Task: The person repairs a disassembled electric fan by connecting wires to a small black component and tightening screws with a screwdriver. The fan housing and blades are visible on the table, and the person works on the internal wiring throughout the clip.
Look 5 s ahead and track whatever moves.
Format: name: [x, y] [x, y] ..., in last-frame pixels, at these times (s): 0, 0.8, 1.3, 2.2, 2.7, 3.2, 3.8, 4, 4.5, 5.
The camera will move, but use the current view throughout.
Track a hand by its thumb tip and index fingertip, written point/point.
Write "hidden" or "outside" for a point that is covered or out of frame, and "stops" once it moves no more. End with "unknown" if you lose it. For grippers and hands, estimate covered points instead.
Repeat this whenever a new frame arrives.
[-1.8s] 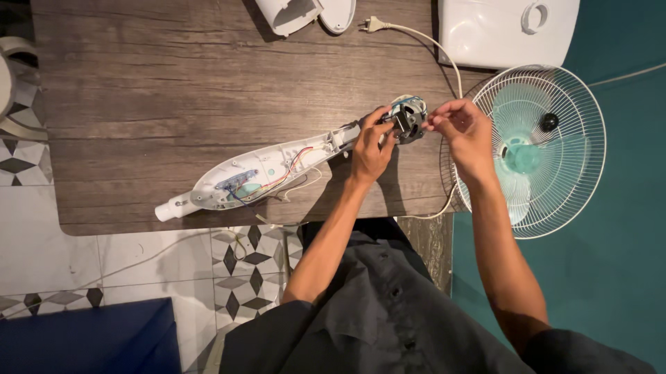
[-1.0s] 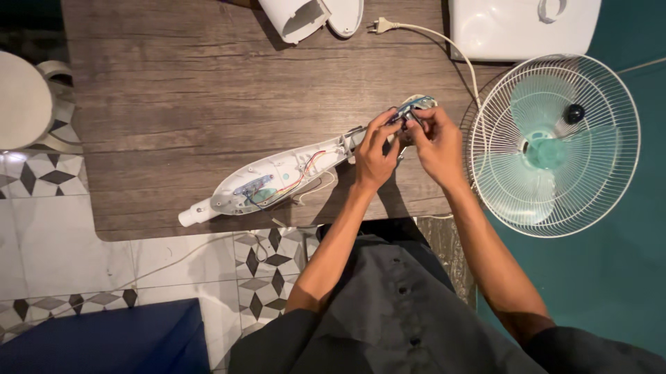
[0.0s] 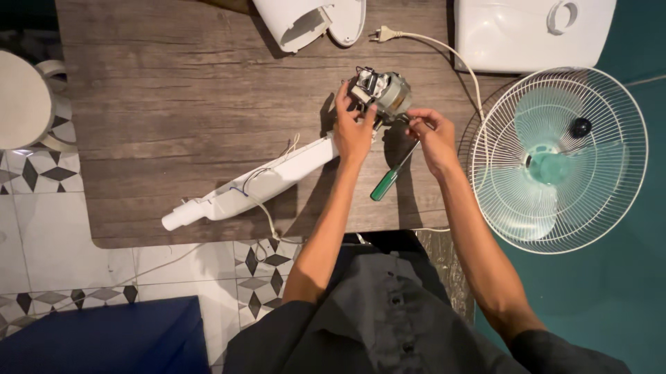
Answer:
white fan column with motor: [293, 169] [282, 160] [283, 150] [239, 119] [241, 119] [254, 112] [271, 98] [279, 97] [287, 112] [290, 112]
small black capacitor: [375, 96] [341, 52] [341, 52] [341, 52] [348, 73] [442, 25] [556, 44] [576, 71] [615, 129] outside
left hand: [375, 108]/[344, 85] [361, 74]/[358, 94] [378, 88]/[355, 84] [353, 144]/[335, 112] [358, 139]/[343, 113] [381, 109]/[361, 85] [412, 113]/[397, 88] [421, 115]/[409, 90] [438, 127]/[427, 103] [437, 130]/[429, 105]
right hand: [414, 121]/[411, 114] [366, 73]/[379, 65] [380, 106]/[397, 71] [386, 89]/[382, 90] [345, 101]/[343, 79] [404, 75]/[422, 49] [430, 94]/[429, 59] [448, 101]/[444, 78] [529, 116]/[531, 111] [538, 131]/[538, 111]

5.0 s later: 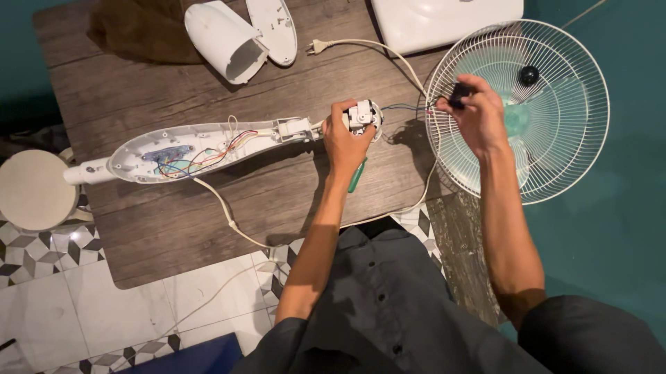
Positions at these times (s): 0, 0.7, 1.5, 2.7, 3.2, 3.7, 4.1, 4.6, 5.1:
white fan column with motor: [229, 142] [230, 139] [262, 163] [258, 136] [253, 127] [253, 124] [254, 126] [254, 125] [294, 139]
small black capacitor: [460, 96] [391, 95] [389, 92] [435, 73] [416, 42] [431, 43] [434, 43] [429, 75] [423, 90]
left hand: [371, 124]/[353, 103] [375, 125]/[358, 99] [368, 122]/[357, 95] [398, 114]/[393, 82] [411, 118]/[408, 84] [417, 118]/[417, 82] [416, 115]/[416, 80] [413, 112]/[397, 64] [400, 102]/[400, 72]
right hand: [464, 99]/[460, 81] [385, 109]/[389, 87] [391, 97]/[389, 85] [431, 89]/[431, 67] [415, 62]/[405, 32] [430, 64]/[419, 35] [433, 64]/[421, 33] [432, 96]/[417, 62] [426, 111]/[411, 79]

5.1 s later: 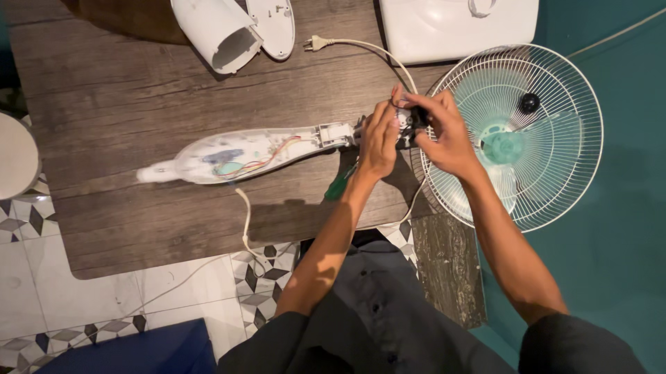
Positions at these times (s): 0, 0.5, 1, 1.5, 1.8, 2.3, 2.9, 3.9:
small black capacitor: [418, 117] [411, 121] [402, 124] [399, 127] [400, 129] [396, 128] [399, 127] [396, 113]
left hand: [394, 119]/[397, 86] [402, 131]/[391, 90] [378, 127]/[391, 109] [391, 130]/[393, 113] [394, 132]/[388, 114] [390, 136]/[386, 122] [389, 135]/[384, 126] [378, 130]/[382, 111]
right hand: [420, 132]/[408, 97] [411, 136]/[402, 103] [402, 141]/[387, 106] [412, 137]/[387, 111] [415, 131]/[391, 116] [410, 129]/[391, 113] [456, 119]/[444, 113] [390, 141]/[400, 105]

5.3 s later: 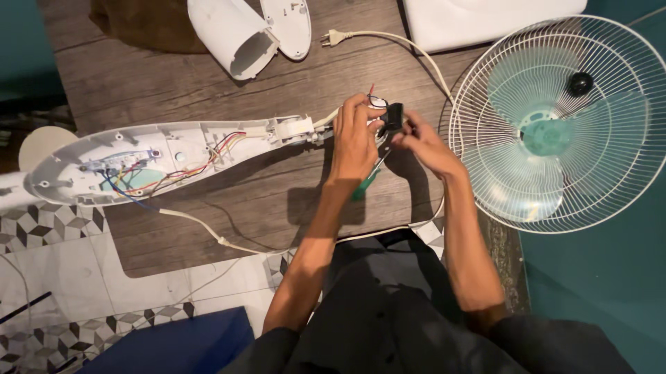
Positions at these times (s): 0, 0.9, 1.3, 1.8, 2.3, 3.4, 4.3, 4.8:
white fan column with motor: [198, 152] [203, 143] [203, 145] [204, 144] [202, 130] [198, 135] stops
small black capacitor: [394, 116] [401, 123] [401, 120] [402, 121] [405, 125] [396, 129] stops
left hand: [376, 124]/[379, 110] [384, 124]/[388, 110] [389, 128]/[386, 112] [389, 128]/[387, 113] [392, 130]/[391, 117] [385, 134]/[385, 122] [386, 134]/[385, 120] [385, 133]/[383, 115]
right hand: [395, 141]/[388, 119] [402, 141]/[402, 108] [402, 138]/[398, 104] [416, 133]/[407, 105] [434, 114]/[435, 108] [396, 130]/[399, 121] [400, 133]/[400, 123] [403, 132]/[396, 118]

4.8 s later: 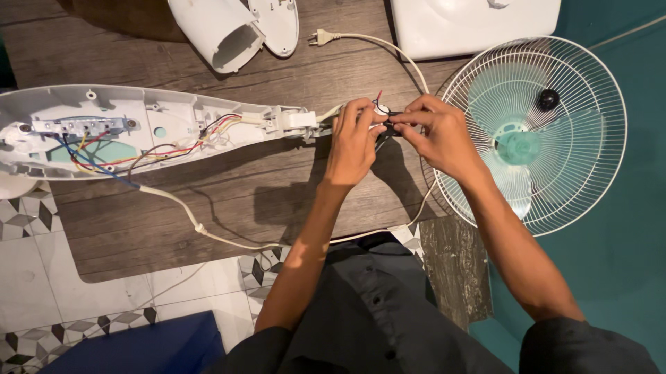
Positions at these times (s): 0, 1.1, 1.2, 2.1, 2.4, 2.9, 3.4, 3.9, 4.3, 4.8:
white fan column with motor: [187, 127] [193, 142] [194, 141] [202, 160] [204, 163] [209, 169] [211, 178] [219, 193] [224, 201] [219, 185]
small black capacitor: [393, 125] [399, 124] [407, 122] [406, 132] [405, 130] [410, 127] stops
left hand: [380, 129]/[379, 111] [386, 130]/[382, 116] [387, 131]/[383, 115] [390, 134]/[386, 121] [390, 133]/[386, 121] [399, 132]/[390, 120] [401, 129]/[388, 113] [401, 127]/[392, 113] stops
right hand: [399, 129]/[393, 115] [404, 121]/[395, 108] [410, 119]/[401, 106] [411, 130]/[402, 122] [412, 125]/[404, 118] [415, 127]/[404, 116] [415, 129]/[407, 118] [421, 120]/[412, 112] [418, 122]/[410, 115] [415, 122]/[408, 115]

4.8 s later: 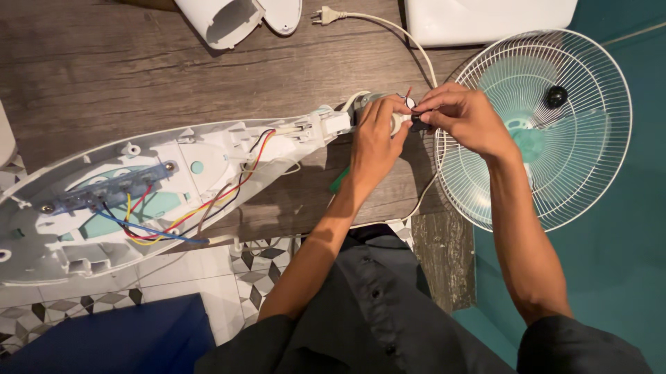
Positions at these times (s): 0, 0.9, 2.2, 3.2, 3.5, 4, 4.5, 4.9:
white fan column with motor: [210, 177] [200, 162] [196, 156] [200, 163] [201, 173] [197, 168] [187, 128] [183, 127]
small black capacitor: [420, 122] [435, 120] [422, 119] [419, 112] [418, 108] [417, 108] [417, 115] [415, 121]
left hand: [408, 123]/[403, 109] [403, 119]/[393, 109] [402, 120]/[401, 96] [409, 123]/[405, 106] [407, 121]/[399, 114] [407, 120]/[406, 106] [406, 125]/[404, 111] [401, 130]/[400, 116]
right hand: [423, 116]/[416, 109] [445, 119]/[435, 104] [430, 118]/[425, 109] [424, 114]/[424, 100] [422, 111]/[423, 96] [418, 109]/[418, 90] [433, 100]/[432, 89] [351, 204]/[355, 182]

